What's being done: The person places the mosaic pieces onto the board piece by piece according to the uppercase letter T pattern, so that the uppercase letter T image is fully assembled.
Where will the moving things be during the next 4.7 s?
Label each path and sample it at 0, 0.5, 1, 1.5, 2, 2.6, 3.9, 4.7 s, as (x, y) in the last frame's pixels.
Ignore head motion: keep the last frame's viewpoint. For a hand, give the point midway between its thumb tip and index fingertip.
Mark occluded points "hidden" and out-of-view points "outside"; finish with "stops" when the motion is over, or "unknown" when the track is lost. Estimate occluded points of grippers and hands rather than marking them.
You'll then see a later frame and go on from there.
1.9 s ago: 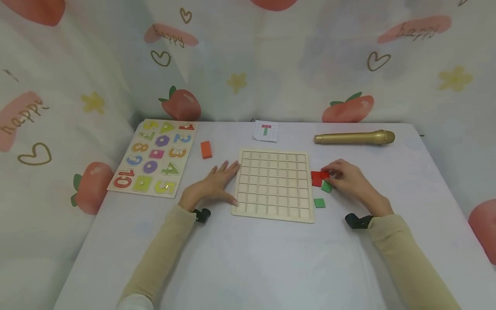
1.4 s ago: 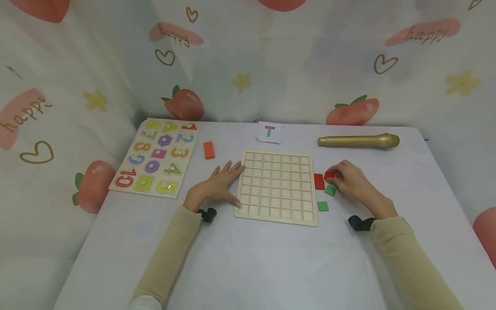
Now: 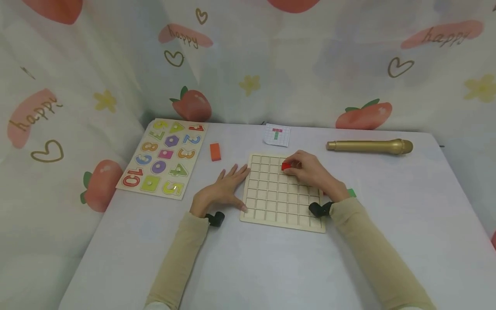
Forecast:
red square tile: (286, 167) (276, 166) stops
red square tile: (328, 182) (328, 182) (328, 182) (328, 182) hidden hidden (330, 182) (310, 173)
right hand: (293, 167) (283, 167) (281, 167) (285, 168) (303, 169) (329, 179) (337, 184) (319, 170)

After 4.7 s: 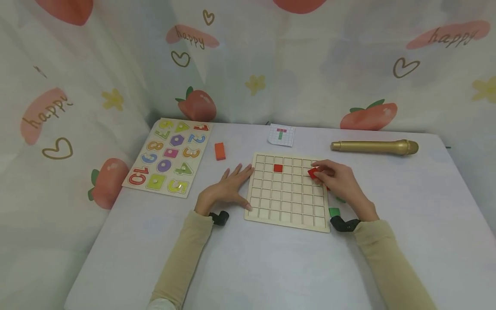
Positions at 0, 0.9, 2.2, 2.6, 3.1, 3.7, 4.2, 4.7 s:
red square tile: (314, 173) (289, 169) stops
red square tile: (331, 189) (331, 189) (331, 189) (331, 189) (332, 186) (335, 183) (331, 178) (314, 173)
right hand: (323, 170) (299, 167) (321, 173) (335, 178) (341, 187) (344, 185) (339, 180) (323, 174)

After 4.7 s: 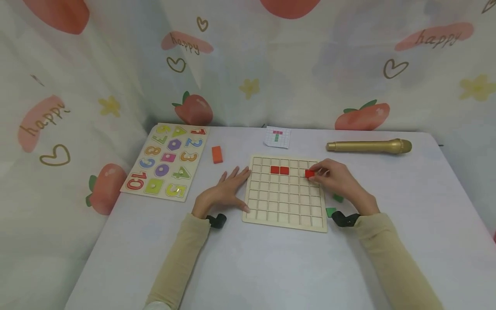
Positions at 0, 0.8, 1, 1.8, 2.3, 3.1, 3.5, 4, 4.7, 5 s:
red square tile: (310, 173) (291, 170) stops
right hand: (319, 174) (298, 170) (297, 170) (301, 170) (303, 171) (303, 171) (320, 177) (343, 189) (349, 196) (344, 193)

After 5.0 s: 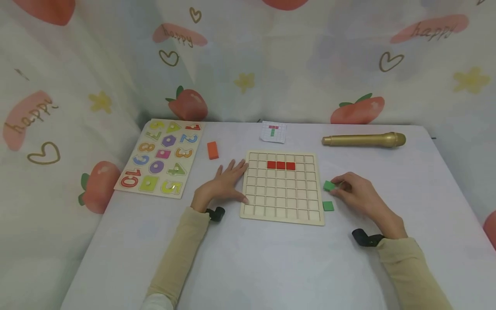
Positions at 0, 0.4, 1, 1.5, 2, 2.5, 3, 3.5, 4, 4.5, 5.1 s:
green square tile: (329, 186) (312, 179) (291, 175) (282, 173) (279, 172) stops
green square tile: (328, 206) (328, 206) (328, 206) (328, 206) (328, 206) (328, 206) (328, 206) (328, 206) (328, 206) (327, 204) (315, 194)
right hand: (340, 187) (322, 180) (302, 175) (292, 172) (288, 172) (288, 173) (301, 177) (326, 188) (337, 199) (337, 205) (326, 195)

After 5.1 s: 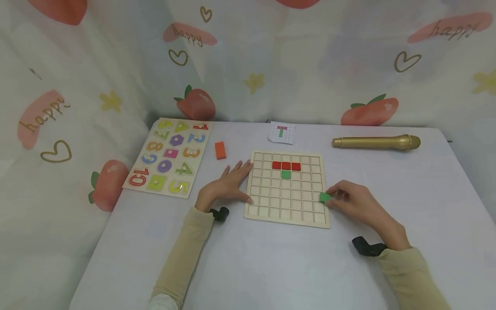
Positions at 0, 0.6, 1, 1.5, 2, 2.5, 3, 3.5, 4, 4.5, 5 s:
green square tile: (325, 197) (302, 186) (291, 183) (286, 183) stops
green square tile: (354, 194) (354, 194) (354, 194) (354, 194) (354, 194) (354, 194) (354, 194) (352, 193) (348, 192) (325, 183) (307, 184)
right hand: (336, 199) (313, 187) (301, 183) (296, 184) (305, 182) (338, 175) (361, 187) (359, 193) (353, 188) (332, 180) (317, 183)

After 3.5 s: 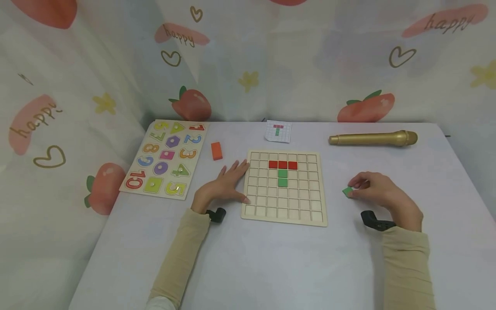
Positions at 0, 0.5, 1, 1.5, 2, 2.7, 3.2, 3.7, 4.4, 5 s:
green square tile: (348, 191) (344, 190) (320, 182) (303, 183) (293, 185) stops
right hand: (356, 191) (350, 186) (329, 178) (313, 182) (304, 185) (303, 186) (301, 188) (300, 185) (301, 182) (310, 175)

